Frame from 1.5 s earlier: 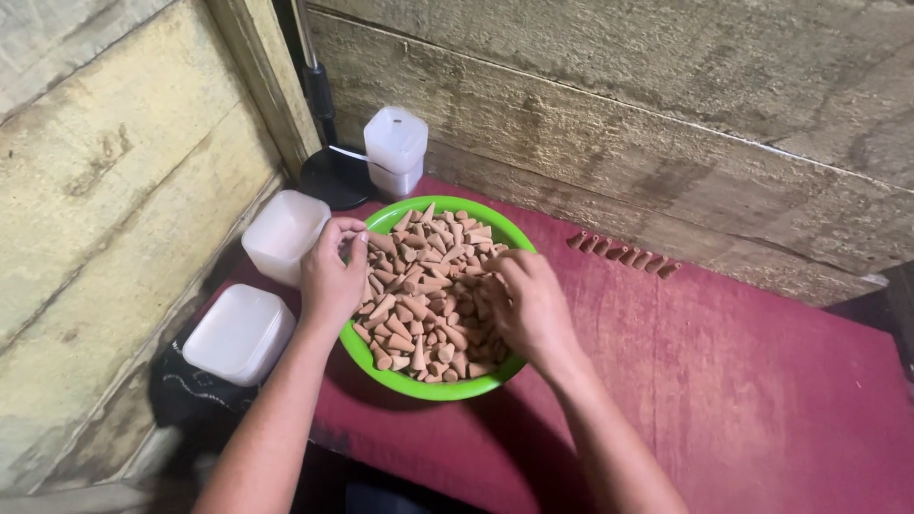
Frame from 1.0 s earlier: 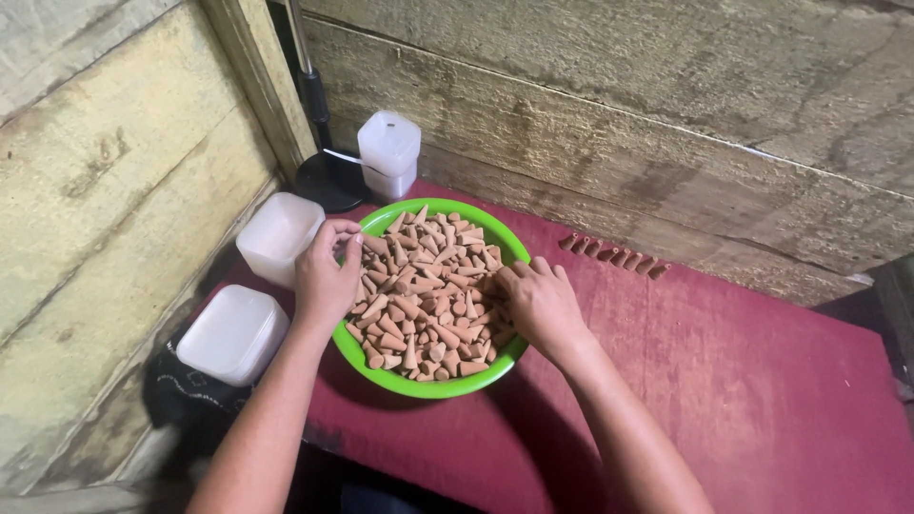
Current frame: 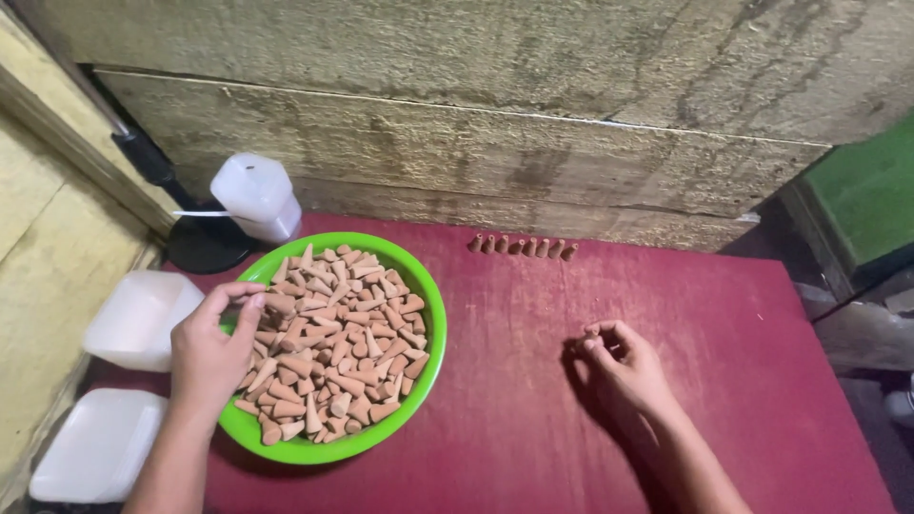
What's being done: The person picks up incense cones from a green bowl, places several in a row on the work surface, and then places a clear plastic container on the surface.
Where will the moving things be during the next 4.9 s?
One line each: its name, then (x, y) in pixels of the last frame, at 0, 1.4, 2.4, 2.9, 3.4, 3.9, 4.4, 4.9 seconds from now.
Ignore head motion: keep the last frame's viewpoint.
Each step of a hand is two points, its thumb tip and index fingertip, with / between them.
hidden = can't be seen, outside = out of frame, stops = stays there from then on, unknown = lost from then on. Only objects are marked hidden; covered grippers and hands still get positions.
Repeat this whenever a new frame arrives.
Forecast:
brown incense cone: (587, 341) (503, 308) (612, 236) (587, 224) stops
stubby brown incense cone: hidden hidden hidden hidden hidden (406, 243) (452, 241) (410, 224)
left hand: (257, 301)/(260, 294) (488, 307)/(492, 293) (479, 314)/(473, 304) (471, 374)/(477, 341) (398, 324)/(387, 318) (386, 292)/(376, 289) stops
right hand: (588, 342)/(586, 339) (498, 319)/(496, 298) (602, 249)/(615, 225) (558, 254)/(548, 254) (436, 279)/(428, 262) (406, 260)/(407, 251) (464, 247)/(443, 242) (411, 226)/(405, 221)

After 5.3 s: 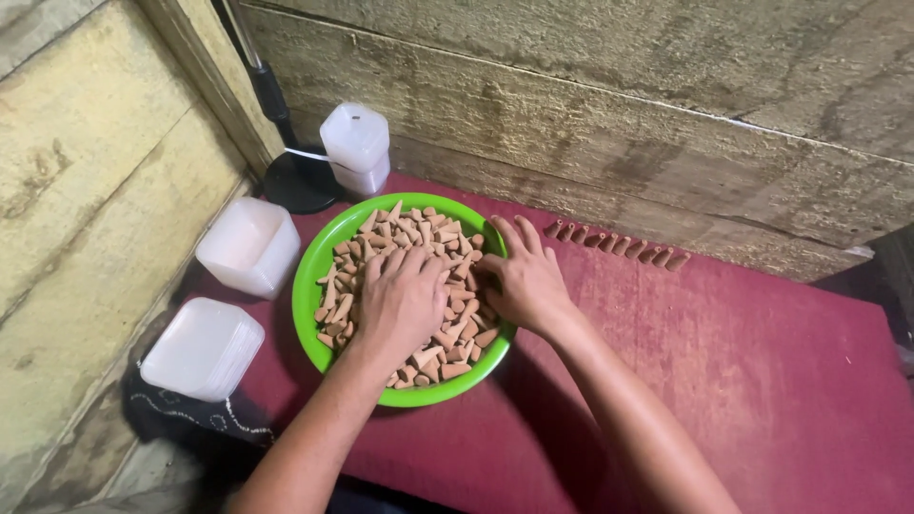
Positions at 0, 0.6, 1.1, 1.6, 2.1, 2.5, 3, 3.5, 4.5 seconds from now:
stubby brown incense cone: (500, 245) (508, 261) (520, 269) (520, 267) (545, 242) hidden hidden hidden (543, 225)
left hand: (441, 283)/(440, 271) (438, 281)/(433, 271) (434, 281)/(431, 275) (441, 281)/(438, 272) (441, 280)/(439, 272) (444, 284)/(442, 272) (444, 287)/(442, 275) (445, 287)/(443, 273) (463, 314)/(450, 297)
right hand: (493, 295)/(483, 274) (506, 276)/(508, 257) (522, 277)/(521, 255) (522, 273)/(529, 256) (540, 247)/(547, 229) (541, 221)/(550, 213) (545, 228)/(546, 222) (540, 231)/(544, 224) (513, 259)/(502, 258)

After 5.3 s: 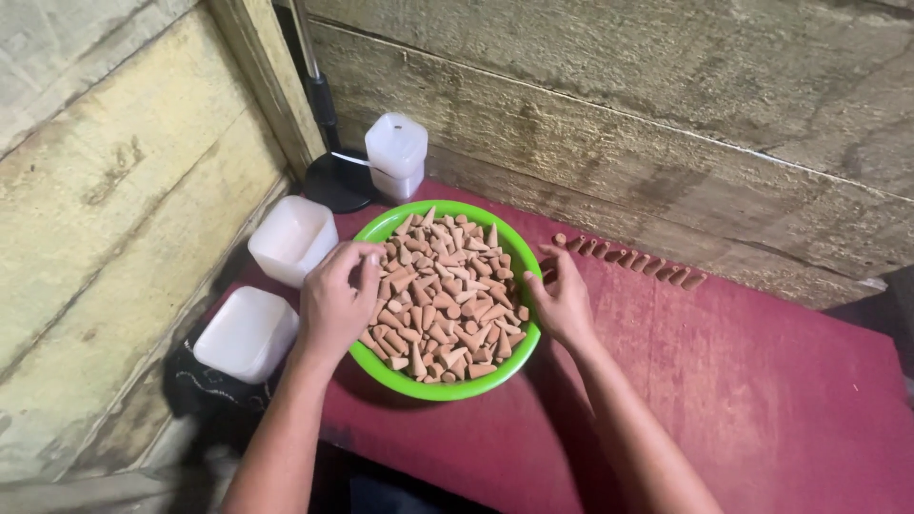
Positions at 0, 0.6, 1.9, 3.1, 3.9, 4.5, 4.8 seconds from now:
left hand: (373, 256)/(386, 254) (360, 317)/(339, 290) (365, 306)/(336, 263) (385, 327)/(400, 291) (453, 283)/(439, 240) (488, 337)/(487, 289) (469, 340)/(484, 315)
right hand: (527, 279)/(540, 248) (394, 342)/(389, 301) (494, 274)/(493, 243) (516, 297)/(501, 286) (524, 286)/(513, 271) (526, 286)/(514, 280) (526, 285)/(514, 279)

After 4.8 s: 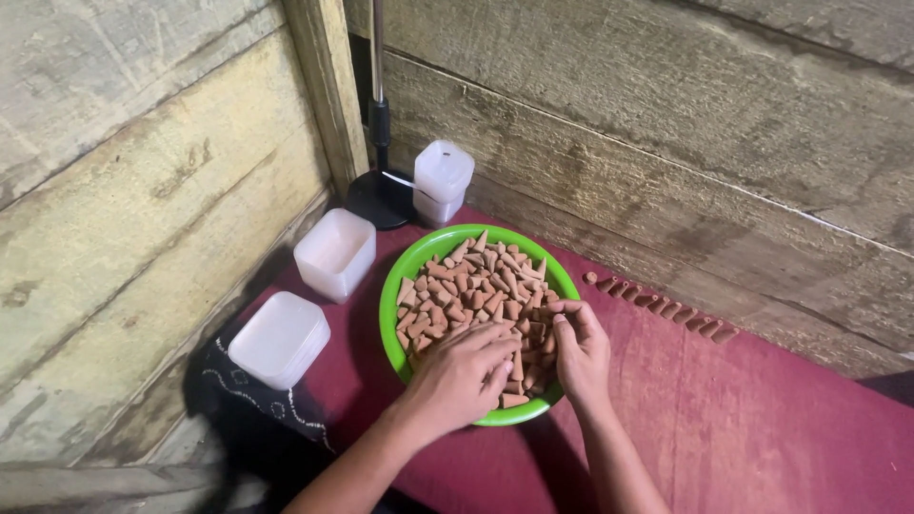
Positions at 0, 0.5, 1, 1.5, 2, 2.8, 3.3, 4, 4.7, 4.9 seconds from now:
left hand: (505, 366)/(520, 342) (498, 267)/(502, 253) (499, 270)/(494, 262) (493, 264)/(494, 257) (502, 258)/(497, 250) (489, 258)/(493, 263) (497, 262)/(495, 250) (464, 228)/(474, 233) (458, 224)/(462, 231) (448, 218)/(456, 226)
right hand: (562, 317)/(550, 311) (557, 318)/(548, 305) (555, 319)/(547, 307) (558, 317)/(550, 306) (559, 319)/(549, 309) (560, 318)/(550, 310) (557, 317)/(547, 309) (556, 319)/(547, 310) (490, 281)/(491, 268) (460, 309)/(466, 281)

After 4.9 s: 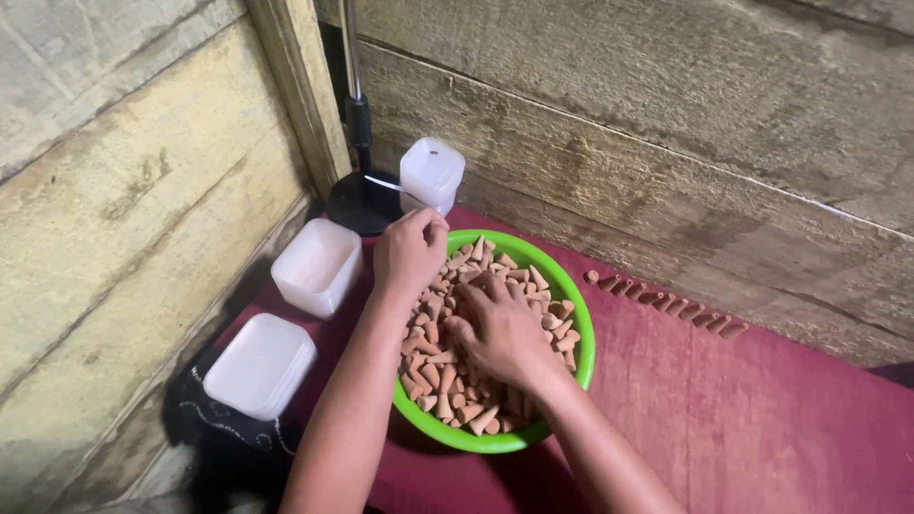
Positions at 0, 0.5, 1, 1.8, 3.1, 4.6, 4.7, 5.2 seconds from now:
left hand: (436, 225)/(444, 233) (431, 226)/(444, 234) (428, 217)/(437, 224) (428, 215)/(438, 224) (438, 231)/(446, 239) (436, 247)/(444, 259) (439, 248)/(445, 258) (442, 250)/(445, 251)
right hand: (452, 323)/(458, 291) (424, 374)/(421, 337) (427, 381)/(433, 328) (455, 420)/(438, 365) (459, 392)/(465, 381) (745, 328)/(750, 320) (740, 323)/(742, 315) (575, 277)/(583, 270)

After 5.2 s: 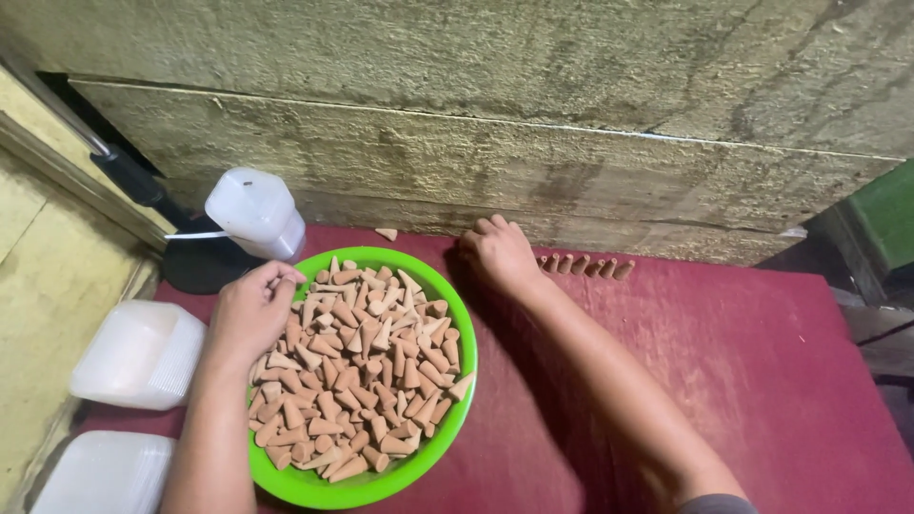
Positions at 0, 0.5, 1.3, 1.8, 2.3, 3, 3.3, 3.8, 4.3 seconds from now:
left hand: (292, 281)/(301, 280) (289, 282)/(298, 283) (281, 281)/(291, 284) (280, 281)/(291, 283) (277, 282)/(295, 288) (297, 270)/(307, 274) (275, 253)/(314, 287) (244, 266)/(272, 270) (325, 363)/(300, 331)
right hand: (465, 258)/(469, 248) (463, 270)/(470, 255) (396, 247)/(402, 250) (394, 235)/(392, 221) (394, 432)/(395, 344) (301, 406)/(286, 385) (315, 472)/(296, 461) outside (444, 381)/(427, 343)

